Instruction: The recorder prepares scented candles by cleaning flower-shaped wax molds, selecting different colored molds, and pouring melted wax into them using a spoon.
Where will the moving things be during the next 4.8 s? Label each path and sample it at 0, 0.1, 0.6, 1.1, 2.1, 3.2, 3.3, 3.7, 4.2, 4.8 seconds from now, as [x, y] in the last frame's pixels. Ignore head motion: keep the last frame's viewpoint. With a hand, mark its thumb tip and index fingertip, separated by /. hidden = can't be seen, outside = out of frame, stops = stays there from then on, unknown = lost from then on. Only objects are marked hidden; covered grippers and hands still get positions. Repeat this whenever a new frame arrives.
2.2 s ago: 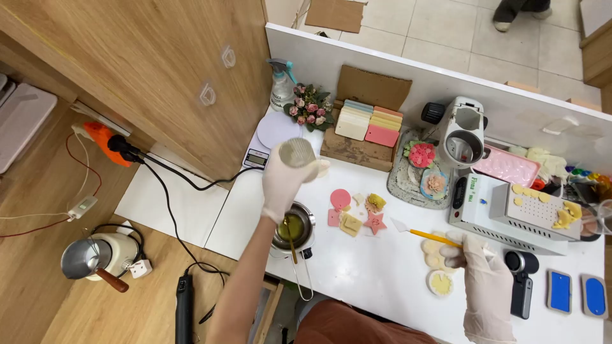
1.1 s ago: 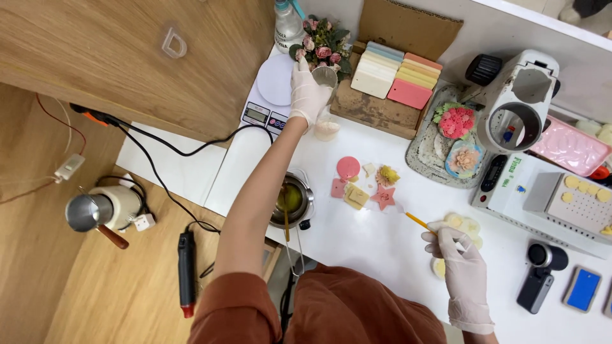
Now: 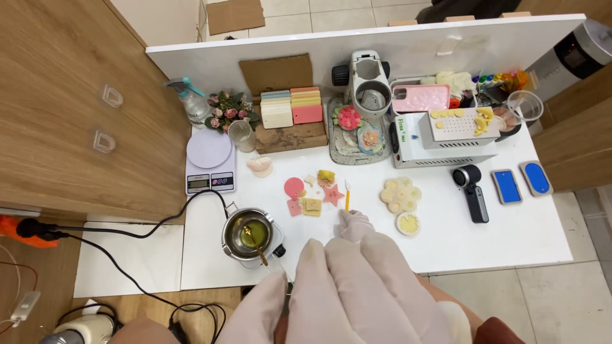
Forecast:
yellow sculpting tool: [347, 199] [347, 201] [356, 210] stops
small round white mold: [408, 224] [408, 224] [408, 224] [408, 224] [408, 224] [408, 224] [408, 224] [414, 229] [420, 223] [429, 188]
right hand: [338, 227]/[344, 210] [343, 229]/[345, 214] [469, 151]/[472, 142] [460, 134]/[464, 129] [479, 133]/[512, 96] [464, 216]/[472, 196] [450, 239]/[458, 216] [417, 243]/[436, 216] [425, 233]/[445, 211] [447, 184]/[437, 188]

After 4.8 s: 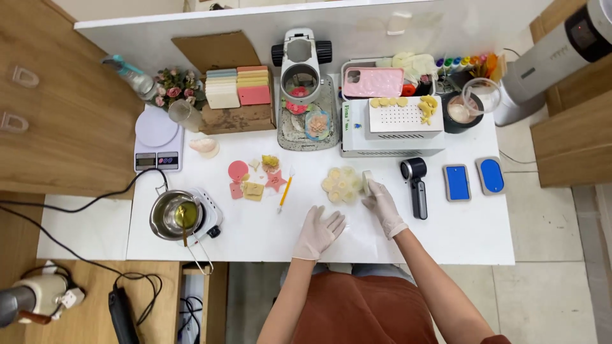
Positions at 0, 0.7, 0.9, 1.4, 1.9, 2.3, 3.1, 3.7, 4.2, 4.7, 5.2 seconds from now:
flower-shaped multi-cavity mold: [341, 184] [349, 183] [351, 187] [350, 192] [343, 206] [288, 193] [230, 162] [229, 156] [242, 191] [228, 154] [221, 137]
small round white mold: [367, 183] [370, 181] [376, 179] [368, 185] [368, 201] [336, 187] [335, 191] [340, 190] [339, 195] [332, 216] [334, 214]
left hand: [316, 206]/[332, 208] [330, 186]/[344, 193] [331, 189]/[340, 194] [334, 192]/[337, 193] [329, 200]/[334, 201] [287, 194]/[287, 180] [220, 161]/[225, 157] [219, 154]/[226, 152] [237, 193]/[248, 185] [222, 153]/[230, 152] [212, 141]/[220, 136]
right hand: [371, 181]/[366, 184] [374, 177]/[375, 189] [382, 175]/[374, 176] [374, 178]/[366, 179] [376, 193]/[368, 192] [351, 177]/[332, 175] [344, 180]/[327, 188] [345, 179]/[330, 188] [339, 185]/[326, 193] [321, 220]/[332, 208] [322, 218]/[333, 206]

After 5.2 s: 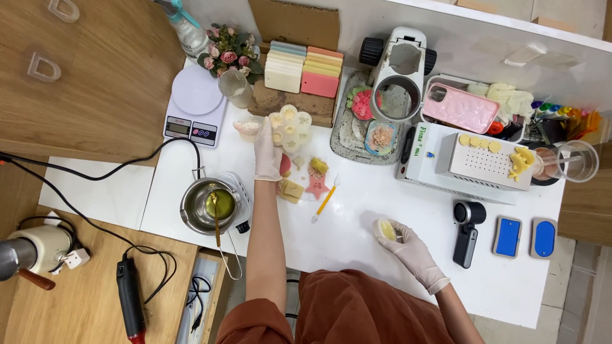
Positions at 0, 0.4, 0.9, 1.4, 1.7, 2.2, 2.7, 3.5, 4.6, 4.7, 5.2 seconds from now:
yellow sculpting tool: [326, 200] [326, 200] [326, 200] [326, 200] [326, 200] [326, 200] [326, 200] [326, 200] [327, 194] [328, 193] [338, 196]
flower-shaped multi-cavity mold: [290, 127] [294, 116] [291, 115] [290, 110] [291, 109] [293, 105] [293, 109] [383, 232] [407, 257] stops
small round white mold: [385, 230] [382, 229] [371, 203] [325, 113] [324, 112] [318, 134] [313, 145] stops
left hand: [266, 120]/[275, 114] [273, 111]/[279, 108] [267, 117]/[278, 112] [274, 115]/[278, 116] [276, 116]/[280, 118] [274, 115]/[280, 116] [272, 122]/[271, 117] [357, 229]/[361, 221] [318, 212]/[310, 208] [315, 212]/[310, 209] [330, 213]/[327, 208]
right hand: [380, 239]/[388, 224] [377, 237]/[386, 223] [364, 213]/[374, 194] [320, 127]/[333, 96] [316, 127]/[333, 97] [311, 147]/[327, 120] [330, 139]/[339, 125] [395, 235]/[382, 224] [416, 257]/[405, 246] stops

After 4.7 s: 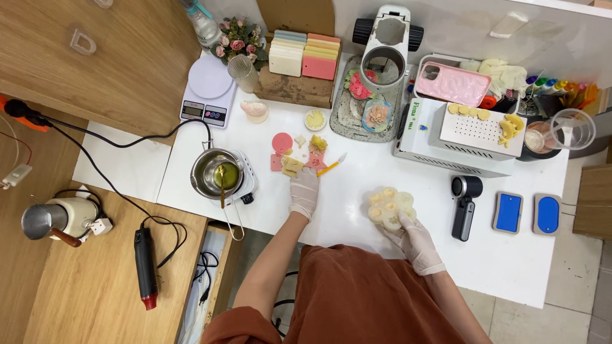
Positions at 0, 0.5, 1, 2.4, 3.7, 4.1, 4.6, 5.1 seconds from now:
yellow sculpting tool: [329, 168] [338, 171] [339, 171] [345, 195] [320, 171] [284, 146] [282, 152] [285, 151]
flower-shaped multi-cavity mold: [391, 208] [394, 210] [395, 211] [281, 125] [267, 103] stops
black handheld magnifier: [465, 206] [465, 206] [465, 206] [465, 206] [465, 206] [465, 206] [431, 163] [530, 138]
left hand: [314, 178]/[310, 176] [328, 179]/[324, 174] [328, 177]/[324, 177] [321, 200]/[324, 192] [304, 178]/[302, 173] [286, 159]/[281, 151] [298, 171]/[288, 159] [339, 186]/[330, 177]
right hand: [402, 212]/[394, 207] [404, 213]/[395, 208] [406, 213]/[398, 210] [284, 124]/[287, 128] [404, 185]/[391, 181] [409, 193]/[401, 190] [435, 176]/[452, 174] [567, 147]/[563, 135]

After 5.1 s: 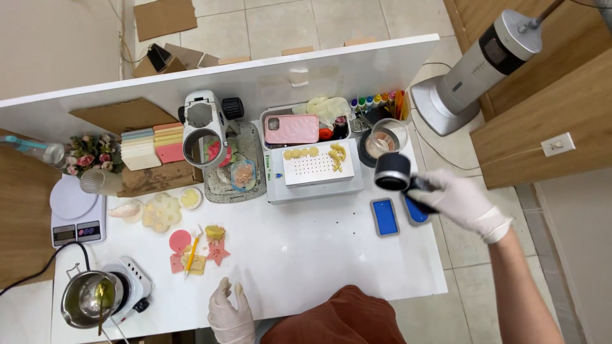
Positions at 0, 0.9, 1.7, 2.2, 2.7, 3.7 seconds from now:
black handheld magnifier: [405, 182] [322, 104] [335, 103] stops
white machine with perforated box top: [315, 171] [315, 171] [323, 169] [322, 173] [322, 240] [313, 262]
left hand: [239, 285]/[225, 280] [263, 300]/[246, 300] [276, 181]/[280, 190] [279, 184]/[279, 199] [273, 247]/[275, 256] [231, 302]/[237, 299]
right hand: [410, 195]/[409, 182] [340, 95]/[346, 91] [371, 166]/[373, 169] [361, 170]/[364, 182] [366, 245]/[364, 257] [354, 276]/[361, 268]

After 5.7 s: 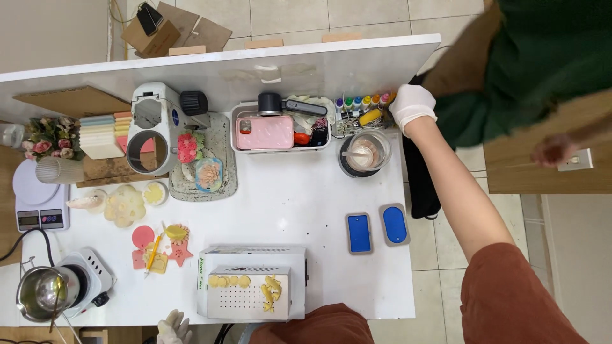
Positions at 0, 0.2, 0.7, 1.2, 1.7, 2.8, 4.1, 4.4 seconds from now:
right hand: [395, 105]/[401, 104] [393, 107]/[402, 100] [406, 115]/[434, 101] [265, 193]/[264, 181] [251, 182]/[256, 179] [11, 298]/[22, 291] [278, 173]/[277, 171] [272, 179]/[267, 177]

